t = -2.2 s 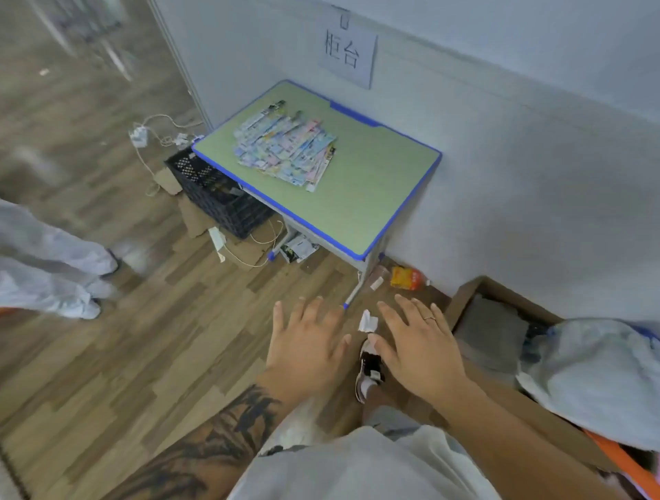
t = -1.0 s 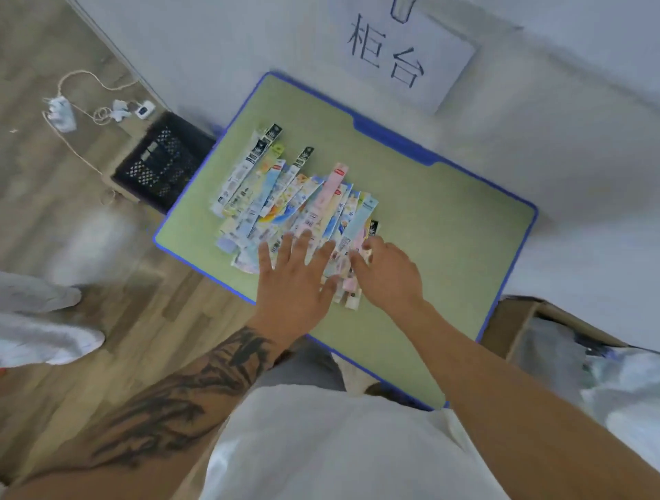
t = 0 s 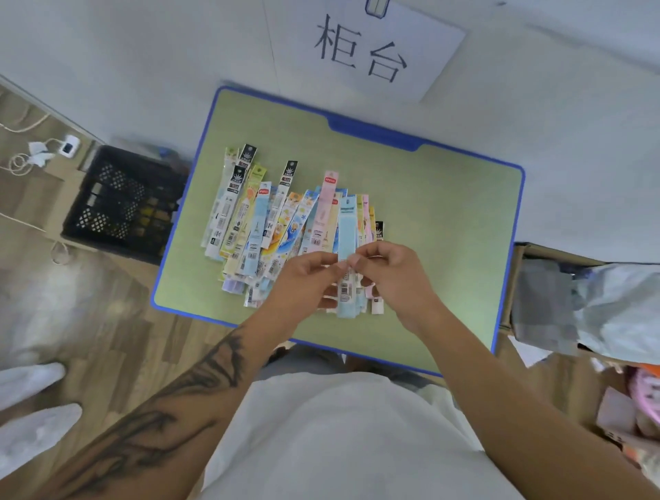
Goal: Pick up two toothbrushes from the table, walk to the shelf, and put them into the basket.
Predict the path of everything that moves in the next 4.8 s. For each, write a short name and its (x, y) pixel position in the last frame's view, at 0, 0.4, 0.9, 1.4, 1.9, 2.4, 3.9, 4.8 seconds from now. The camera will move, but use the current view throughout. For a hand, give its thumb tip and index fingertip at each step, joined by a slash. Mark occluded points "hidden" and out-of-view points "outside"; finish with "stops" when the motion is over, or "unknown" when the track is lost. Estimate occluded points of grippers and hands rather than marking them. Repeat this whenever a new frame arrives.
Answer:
light blue toothbrush pack: (348, 256) (313, 266) (338, 256) (521, 361) outside outside hidden hidden
blue and white cartoon toothbrush pack: (351, 243) (352, 246) (371, 240) (556, 394) outside outside hidden hidden
left hand: (345, 263)/(344, 263) (312, 274)/(317, 277) (338, 268)/(343, 267) (519, 385)/(528, 386) outside outside unknown
right hand: (353, 259)/(354, 261) (350, 251)/(365, 253) (362, 251)/(371, 265) (548, 413)/(543, 424) outside outside unknown

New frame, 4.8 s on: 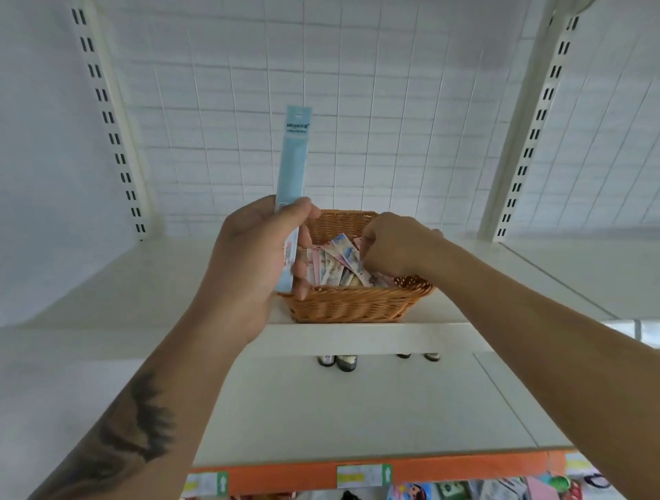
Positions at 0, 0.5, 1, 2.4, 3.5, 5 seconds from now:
light blue toothbrush pack: (291, 198) (284, 204) (312, 184) (378, 261) hidden hidden
blue and white cartoon toothbrush pack: (352, 259) (358, 257) (365, 256) (365, 256) hidden hidden
left hand: (307, 205)/(318, 217) (298, 210)/(311, 223) (291, 175)/(344, 206) (316, 291)/(314, 280) unknown
right hand: (376, 264)/(366, 264) (360, 250)/(362, 249) (351, 159)/(358, 184) (374, 240)/(371, 248) unknown

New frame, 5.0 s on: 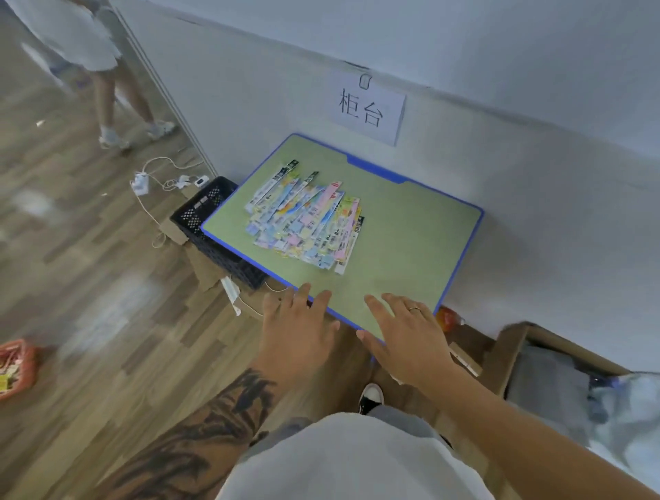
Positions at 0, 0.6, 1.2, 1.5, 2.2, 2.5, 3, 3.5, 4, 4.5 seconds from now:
green footprint toothbrush pack: hidden (342, 224) (342, 224) (345, 210) (321, 208) (329, 212) (375, 261) outside outside hidden
pink footprint toothbrush pack: (348, 232) (348, 232) hidden hidden (347, 228) (352, 230) (391, 279) outside outside hidden
left hand: (338, 317)/(327, 288) (330, 242)/(325, 224) (323, 207)/(325, 196) (329, 199)/(331, 200) (326, 204)/(315, 209) (333, 207)/(329, 214) (371, 263)/(383, 265) outside outside unknown
right hand: (362, 329)/(371, 297) (347, 246)/(359, 235) (337, 228)/(344, 233) (338, 211)/(340, 222) (340, 229)/(345, 233) (344, 231)/(348, 237) (373, 278)/(379, 284) outside outside unknown

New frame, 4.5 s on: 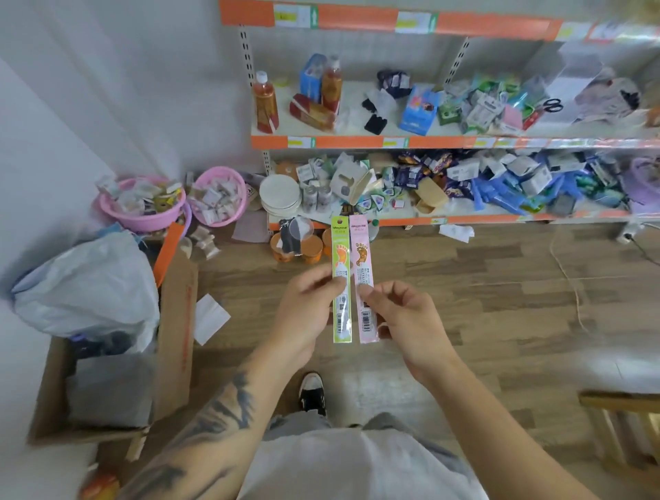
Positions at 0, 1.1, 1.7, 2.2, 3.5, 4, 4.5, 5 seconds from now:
green footprint toothbrush pack: (341, 279) outside outside outside outside outside outside outside
pink footprint toothbrush pack: (364, 278) outside outside outside hidden hidden hidden hidden
left hand: (339, 283)/(353, 269) outside outside outside outside outside outside outside
right hand: (363, 288)/(366, 301) outside outside outside outside outside outside outside

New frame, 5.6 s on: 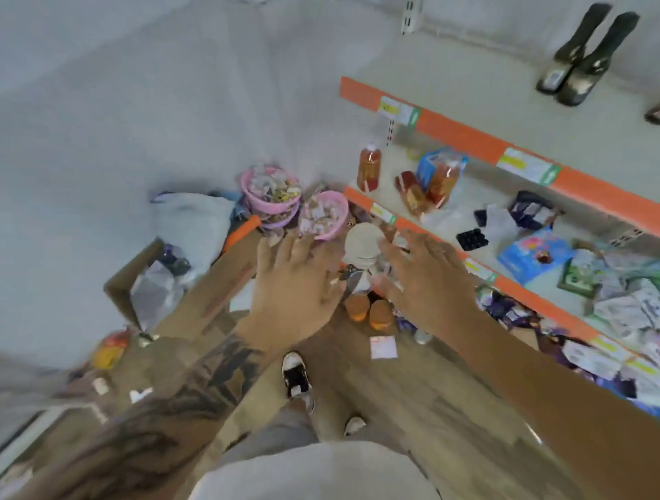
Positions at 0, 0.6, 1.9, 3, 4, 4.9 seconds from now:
left hand: (338, 284)/(327, 249) (56, 477)/(35, 439) outside outside outside outside
right hand: (378, 277)/(385, 242) (81, 457)/(97, 403) outside outside outside outside

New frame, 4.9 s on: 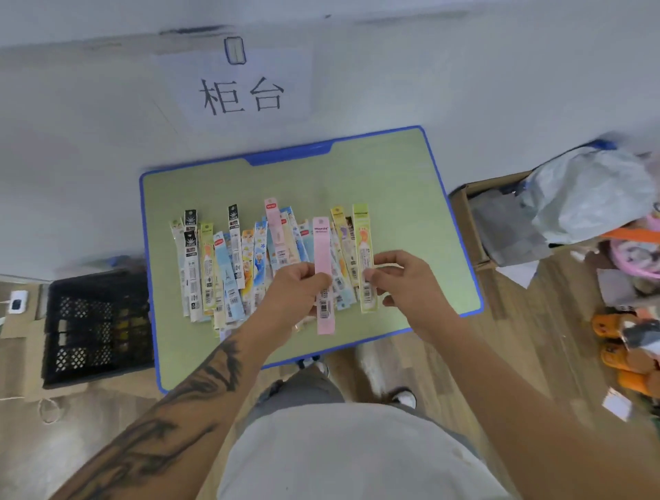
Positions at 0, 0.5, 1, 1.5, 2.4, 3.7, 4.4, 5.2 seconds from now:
plain pink toothbrush pack: (324, 275) outside outside outside outside hidden hidden hidden
green footprint toothbrush pack: (364, 258) (619, 402) outside outside outside hidden hidden hidden
left hand: (325, 279)/(331, 282) (593, 408)/(602, 414) outside outside outside unknown
right hand: (365, 272)/(371, 267) (635, 442)/(624, 431) outside outside outside unknown

